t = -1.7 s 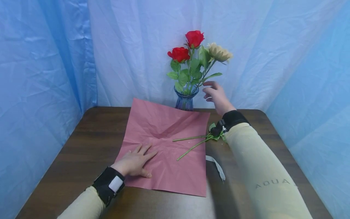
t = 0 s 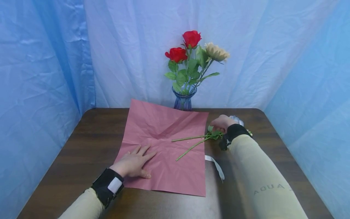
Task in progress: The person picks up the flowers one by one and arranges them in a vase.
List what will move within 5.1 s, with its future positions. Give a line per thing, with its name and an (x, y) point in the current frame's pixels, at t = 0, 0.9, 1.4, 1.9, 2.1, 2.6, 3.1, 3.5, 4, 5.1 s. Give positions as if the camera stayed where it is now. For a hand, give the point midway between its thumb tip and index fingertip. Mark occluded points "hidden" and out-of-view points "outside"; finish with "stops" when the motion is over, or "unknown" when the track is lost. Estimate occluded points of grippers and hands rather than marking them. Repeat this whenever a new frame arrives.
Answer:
pale green rose: (215, 134) (220, 135) (224, 134) (231, 131) (233, 130) (240, 129) (247, 120) (248, 116) (249, 110) (253, 90)
bluish white rose: (209, 137) (209, 137) (213, 135) (217, 136) stops
right hand: (210, 128) (207, 136) (210, 135) (221, 134) (225, 134) (228, 130) (234, 121) (234, 114) (239, 107) (237, 86)

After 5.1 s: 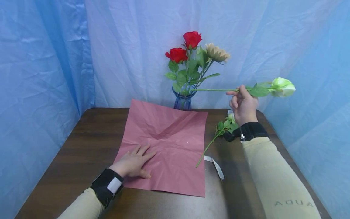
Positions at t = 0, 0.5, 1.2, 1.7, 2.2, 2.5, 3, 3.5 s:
pale green rose: (253, 91) (249, 82) (236, 74) (225, 75) (214, 75) (215, 76) (209, 74) hidden
right hand: (237, 87) (226, 82) (214, 83) (202, 85) (194, 87) (199, 82) (199, 87) unknown

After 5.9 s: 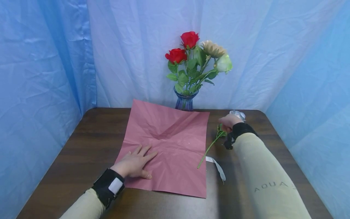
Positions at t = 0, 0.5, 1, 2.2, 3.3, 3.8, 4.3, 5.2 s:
bluish white rose: (220, 135) (220, 135) (220, 135) (225, 137) (232, 130) (237, 120) (239, 116) (245, 102)
right hand: (219, 125) (218, 132) (217, 136) (222, 140) (226, 131) (225, 123) (228, 118) (233, 102)

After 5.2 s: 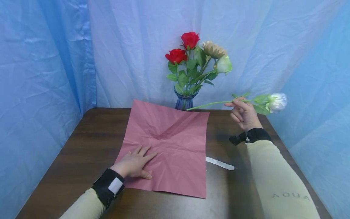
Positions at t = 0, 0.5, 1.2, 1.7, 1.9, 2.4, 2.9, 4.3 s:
bluish white rose: (244, 102) (252, 94) (255, 86) (247, 79) (243, 78) (236, 77) (224, 78) hidden
right hand: (233, 103) (239, 95) (235, 87) (225, 84) (222, 83) (214, 82) (202, 86) unknown

